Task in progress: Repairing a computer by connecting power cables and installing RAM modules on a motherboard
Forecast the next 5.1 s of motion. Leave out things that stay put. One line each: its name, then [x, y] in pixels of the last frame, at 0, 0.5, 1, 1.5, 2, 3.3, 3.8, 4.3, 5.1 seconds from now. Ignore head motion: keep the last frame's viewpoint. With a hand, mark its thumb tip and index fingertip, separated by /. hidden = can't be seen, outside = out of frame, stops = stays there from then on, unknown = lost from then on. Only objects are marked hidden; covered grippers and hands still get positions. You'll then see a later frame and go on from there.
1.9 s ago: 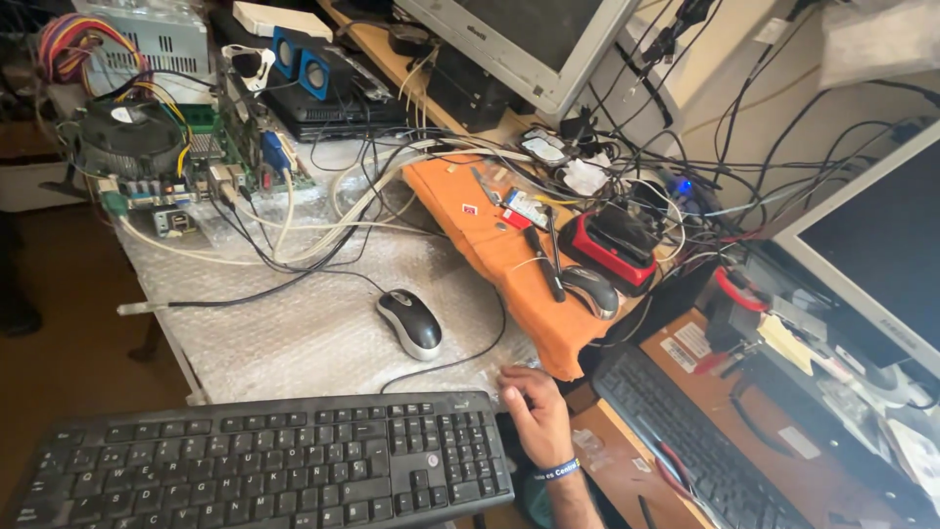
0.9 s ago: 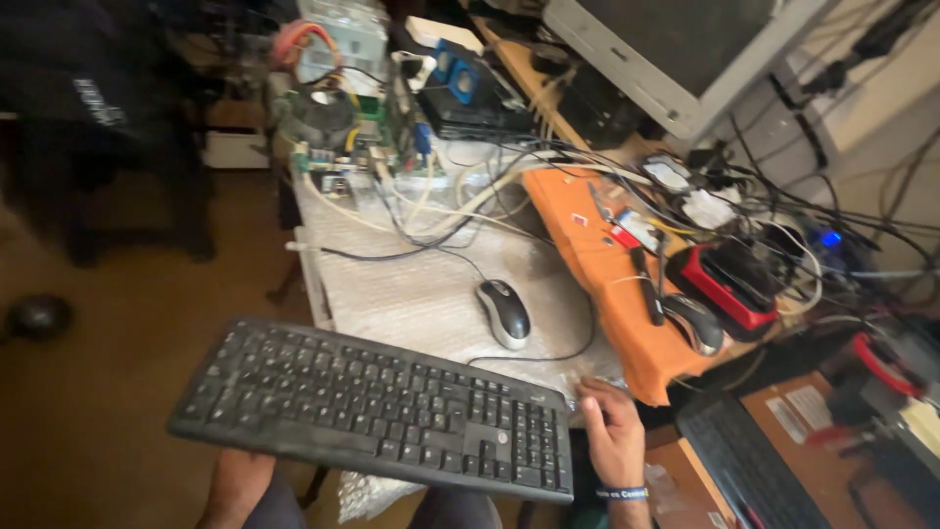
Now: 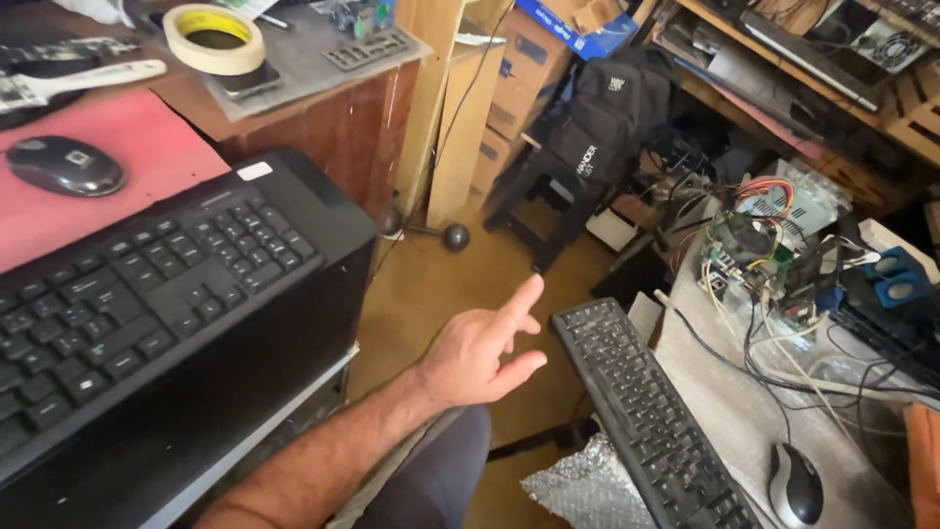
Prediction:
black wired keyboard: [646, 419] [646, 419] [646, 419] [646, 419] [646, 419] [646, 419] [646, 419] [661, 393] [698, 369]
left hand: [541, 365]/[534, 284] [503, 491]/[521, 430] [469, 478]/[490, 430] [432, 354]/[454, 317] [482, 346]/[485, 338] unknown

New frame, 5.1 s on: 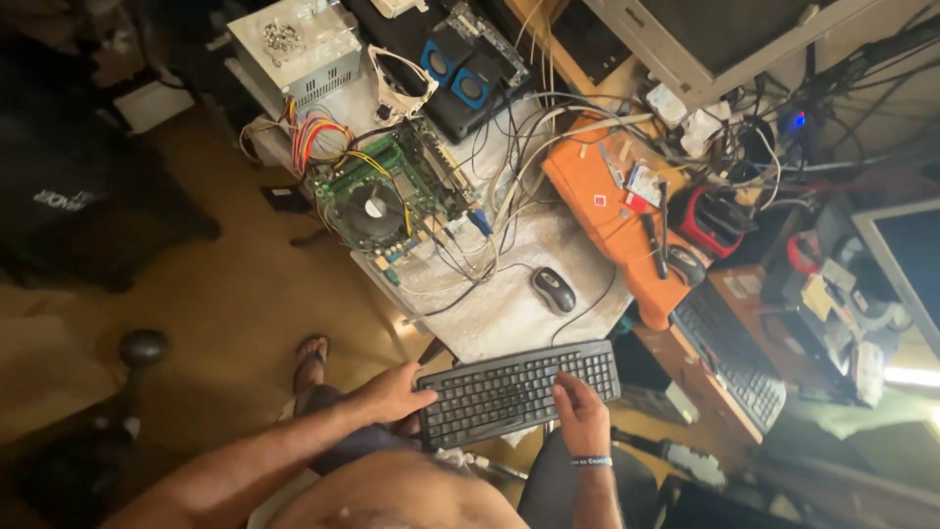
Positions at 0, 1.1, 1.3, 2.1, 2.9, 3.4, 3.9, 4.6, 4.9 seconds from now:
black wired keyboard: [517, 392] [515, 362] stops
yellow and black CPU power cable: [376, 166] [376, 166] [376, 166] [376, 166] [376, 166] [385, 175] [388, 194] [349, 214] [345, 215]
left hand: [436, 394]/[419, 364] [283, 172]/[279, 168] [298, 139]/[300, 98] [344, 125]/[336, 124] [371, 151]/[362, 148] [375, 159]/[371, 159] [376, 165]/[369, 171] [326, 182]/[315, 188] [322, 187]/[319, 195]
right hand: [557, 389]/[559, 376] [472, 367]/[481, 357] [440, 339]/[449, 331] [407, 319]/[416, 308] [392, 249]/[401, 236] [384, 173]/[391, 166] [403, 206]/[409, 202] [356, 252]/[363, 247] [388, 238]/[400, 221]

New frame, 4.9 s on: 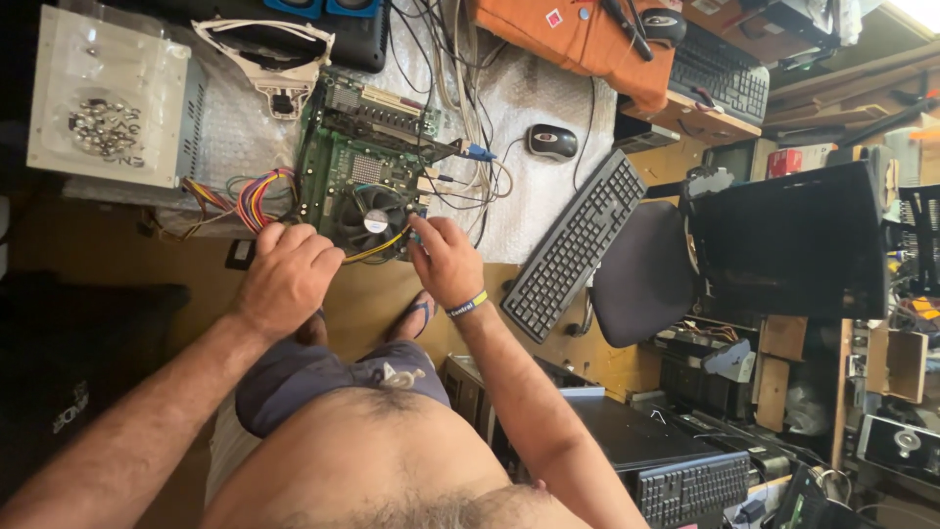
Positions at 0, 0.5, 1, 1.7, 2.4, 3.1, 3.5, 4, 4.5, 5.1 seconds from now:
left hand: [331, 258]/[332, 264] [350, 277]/[347, 276] [349, 273]/[348, 271] [347, 259]/[341, 269] [330, 251]/[323, 265] [321, 296]/[316, 289] [302, 305]/[301, 296] [308, 305]/[314, 288] [350, 307]/[352, 291] [350, 339]/[348, 318]
right hand: [412, 240]/[412, 219] [409, 244]/[406, 243] [403, 257]/[401, 247] [406, 265]/[403, 256] [388, 287]/[380, 265] [399, 302]/[394, 289] [420, 314]/[417, 304] [464, 305]/[459, 295] [517, 273]/[512, 265] [476, 292]/[469, 270]

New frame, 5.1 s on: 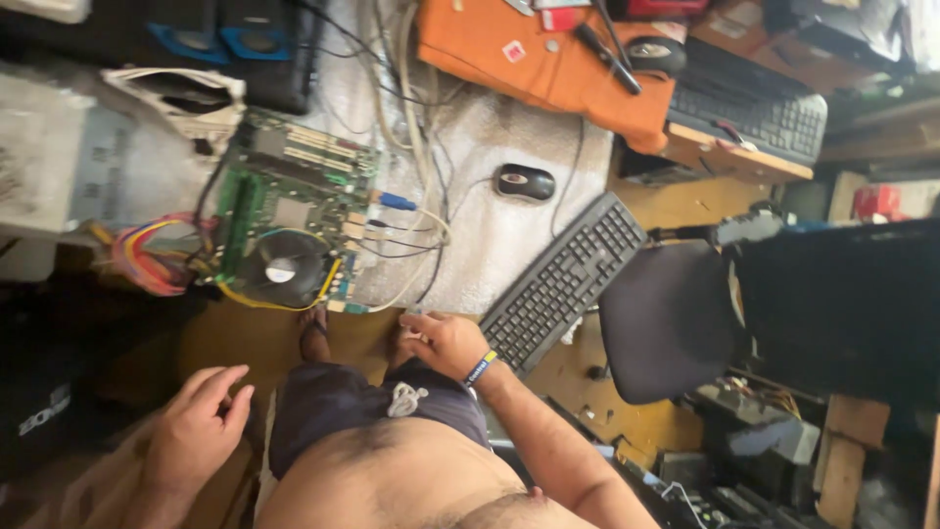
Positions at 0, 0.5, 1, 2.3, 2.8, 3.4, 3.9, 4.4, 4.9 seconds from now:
left hand: [243, 388]/[243, 366] [210, 403]/[205, 382] [200, 429]/[192, 409] [165, 357]/[168, 335] [155, 360]/[161, 335] [189, 410]/[185, 398] [206, 375]/[201, 362] [169, 365]/[174, 363] [214, 190]/[212, 178]
right hand: [407, 343]/[403, 319] [466, 273]/[471, 259] [466, 256]/[466, 241] [436, 296]/[442, 279] [453, 287]/[459, 273] [485, 236]/[486, 223] [486, 234]/[488, 221] [472, 267]/[476, 255] [489, 267]/[492, 252]

